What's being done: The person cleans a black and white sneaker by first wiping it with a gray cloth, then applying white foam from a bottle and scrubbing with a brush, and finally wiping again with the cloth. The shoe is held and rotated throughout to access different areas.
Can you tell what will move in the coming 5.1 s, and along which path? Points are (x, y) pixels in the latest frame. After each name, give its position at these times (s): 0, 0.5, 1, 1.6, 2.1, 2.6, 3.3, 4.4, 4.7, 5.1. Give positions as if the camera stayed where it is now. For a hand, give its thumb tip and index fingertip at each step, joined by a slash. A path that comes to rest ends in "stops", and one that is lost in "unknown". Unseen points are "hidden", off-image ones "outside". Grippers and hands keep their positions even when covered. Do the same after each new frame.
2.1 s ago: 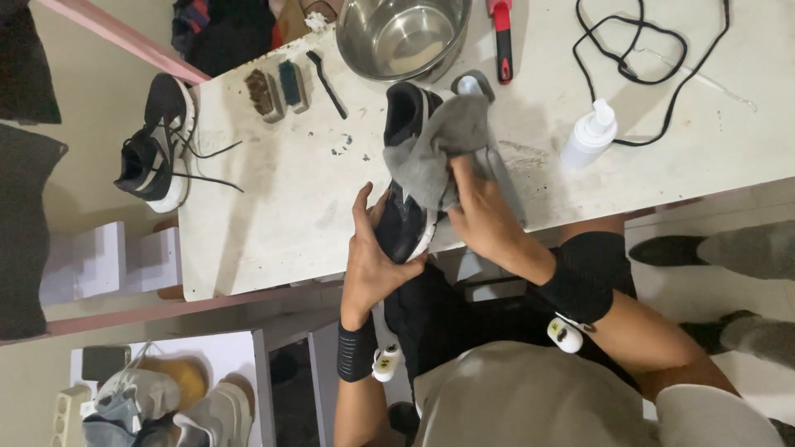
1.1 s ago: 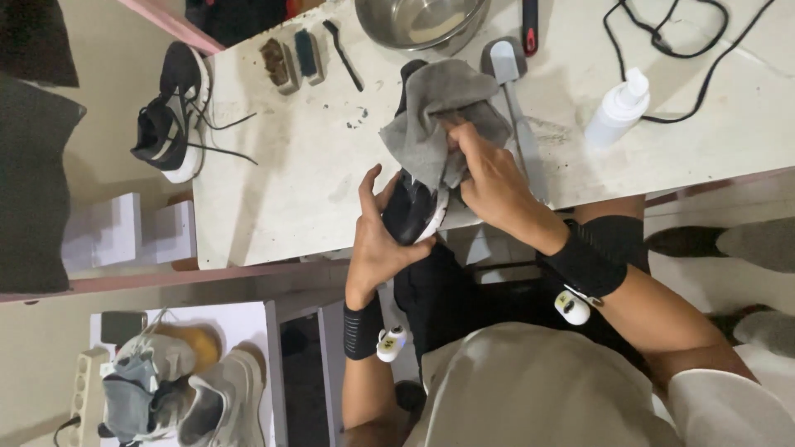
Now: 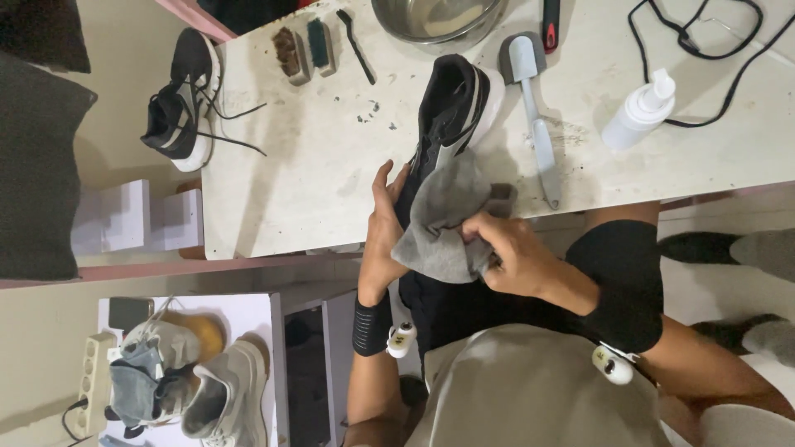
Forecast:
black and white sneaker without laces: (437, 139) (430, 164) (433, 138) (426, 174) (413, 206) (431, 143) (416, 175) (423, 176) (420, 189) (419, 189)
gray cloth: (450, 219) (464, 133) (450, 209) (456, 143) (443, 141) (432, 217) (455, 123) (496, 116) (483, 85) (470, 98)
left hand: (449, 240)/(389, 162) (450, 243)/(390, 160) (442, 237)/(383, 164) (437, 256)/(381, 171) (433, 252)/(374, 172) (431, 257)/(374, 174) (418, 266)/(369, 176) (412, 273)/(372, 180) (400, 280)/(370, 184) (402, 279)/(370, 187)
right hand: (484, 250)/(463, 238) (495, 156)/(475, 128) (480, 239)/(436, 235) (496, 148)/(481, 117) (474, 184)/(434, 167) (455, 246)/(421, 242) (489, 135)/(477, 96) (508, 134)/(525, 98) (493, 116)/(507, 66) (478, 116)/(484, 88)

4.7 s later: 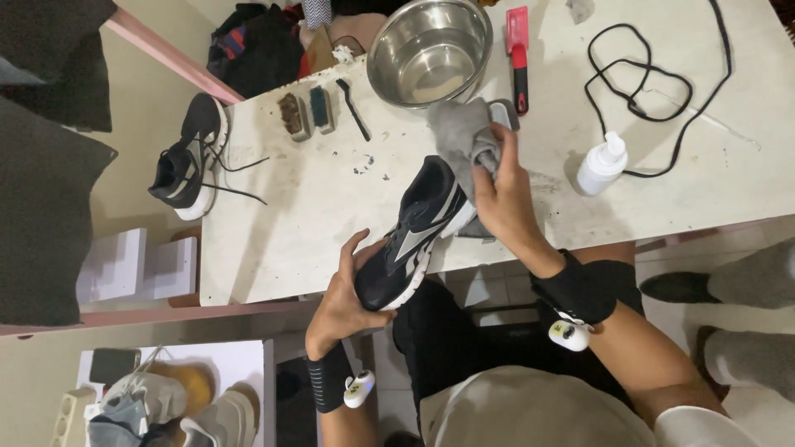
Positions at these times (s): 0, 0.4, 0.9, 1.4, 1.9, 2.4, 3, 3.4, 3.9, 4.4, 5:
black and white sneaker without laces: (414, 233) (413, 233) (409, 230) (401, 216) (414, 188) (406, 225) (414, 196) (410, 223) (424, 184) (424, 201) (408, 212)
gray cloth: (467, 144) (456, 154) (464, 171) (443, 192) (430, 228) (439, 222) (424, 239) (445, 198) (421, 230) (408, 251) (499, 172)
left hand: (396, 320)/(368, 229) (397, 319)/(368, 231) (403, 314)/(363, 230) (418, 295)/(363, 219) (419, 296)/(363, 218) (415, 298)/(365, 222) (417, 297)/(361, 219) (417, 299)/(361, 223) (413, 298)/(356, 221) (412, 298)/(358, 220) (370, 276)/(332, 217)
right hand: (477, 170)/(487, 129) (464, 169)/(468, 146) (468, 193)/(480, 166) (452, 236)/(450, 210) (449, 266)/(437, 240) (462, 236)/(456, 206) (457, 275)/(421, 252) (469, 221)/(456, 199) (446, 268)/(406, 251) (438, 273)/(399, 255) (518, 185)/(528, 153)

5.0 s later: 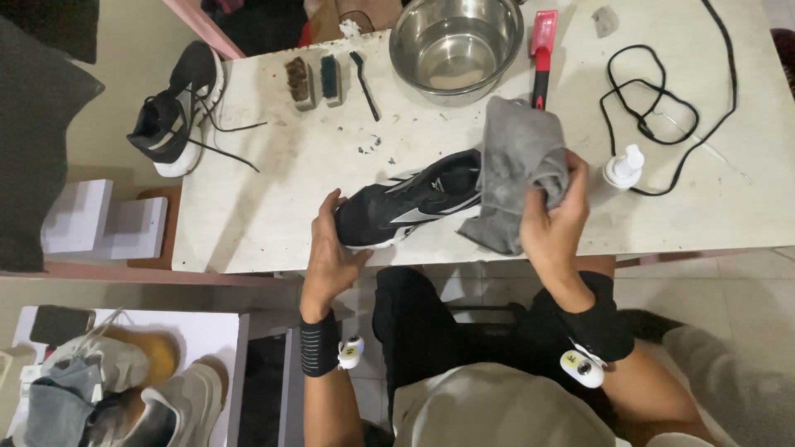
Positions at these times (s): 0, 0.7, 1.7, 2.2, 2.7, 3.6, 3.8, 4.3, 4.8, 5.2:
black and white sneaker without laces: (416, 199) (398, 191) (402, 188) (414, 182) (431, 190) stops
gray cloth: (519, 169) (487, 206) (476, 231) (491, 261) (462, 198) (482, 251) (490, 235) (470, 221) (471, 209) (482, 264)
left hand: (368, 259)/(337, 193) (360, 216)/(323, 195) (449, 260)/(395, 173) (451, 264)/(408, 176) (444, 270)/(414, 178) stops
right hand: (535, 185)/(553, 154) (499, 199)/(509, 173) (481, 224)/(475, 193) (496, 242)/(491, 224) (473, 231)/(469, 189) (479, 246)/(474, 220) (492, 223)/(492, 196) (477, 239)/(470, 207) (480, 226)/(475, 193) (488, 259)/(483, 235)

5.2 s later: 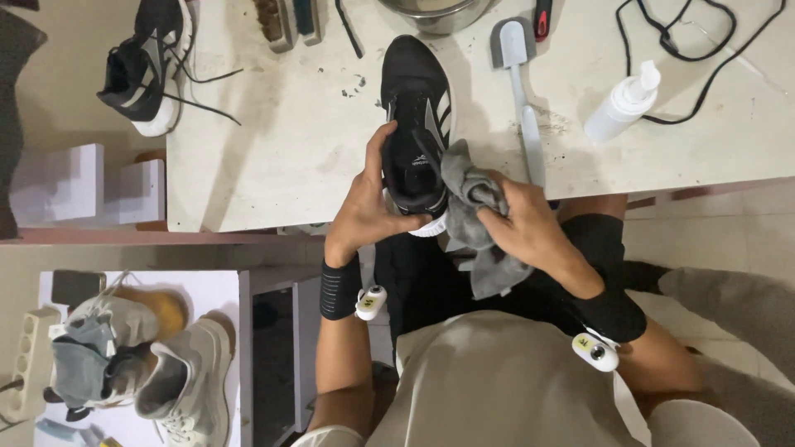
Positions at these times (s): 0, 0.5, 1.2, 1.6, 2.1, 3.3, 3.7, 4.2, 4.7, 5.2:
gray cloth: (475, 211) (454, 184) (476, 206) (484, 229) (468, 246) (471, 190) (479, 211) (472, 180) (483, 241) (490, 209)
left hand: (432, 222)/(396, 120) (428, 223)/(392, 120) (405, 225)/(377, 154) (410, 216)/(411, 187) (409, 215)/(406, 202) (412, 216)/(408, 206) (413, 216)/(408, 206) (413, 217)/(408, 207) (413, 217)/(407, 206) (405, 224)/(407, 185)
right hand: (481, 205)/(476, 179) (473, 198)/(460, 170) (487, 214)/(490, 219) (501, 234)/(496, 233) (494, 252)/(458, 230) (477, 195)/(482, 193) (487, 214)/(492, 217) (477, 188)/(479, 188) (491, 232)/(493, 241) (490, 212)/(489, 202)

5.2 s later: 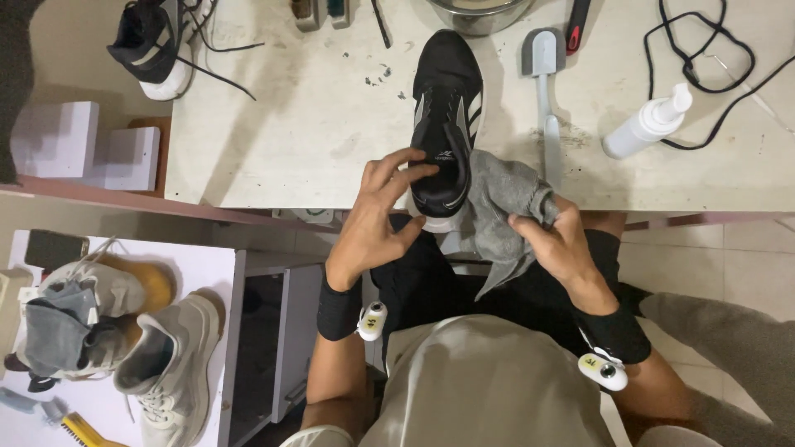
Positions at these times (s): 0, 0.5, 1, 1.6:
black and white sneaker without laces: (446, 125) (401, 144) (399, 145) (395, 161)
gray cloth: (507, 211) (510, 205) (502, 200) (502, 166)
left hand: (424, 216)/(434, 176) (452, 209)/(439, 190) (390, 175)/(407, 167) (419, 183)/(430, 168)
right hand: (508, 214)/(506, 204) (511, 209)/(515, 205) (504, 209)/(506, 204) (495, 179)/(506, 175)

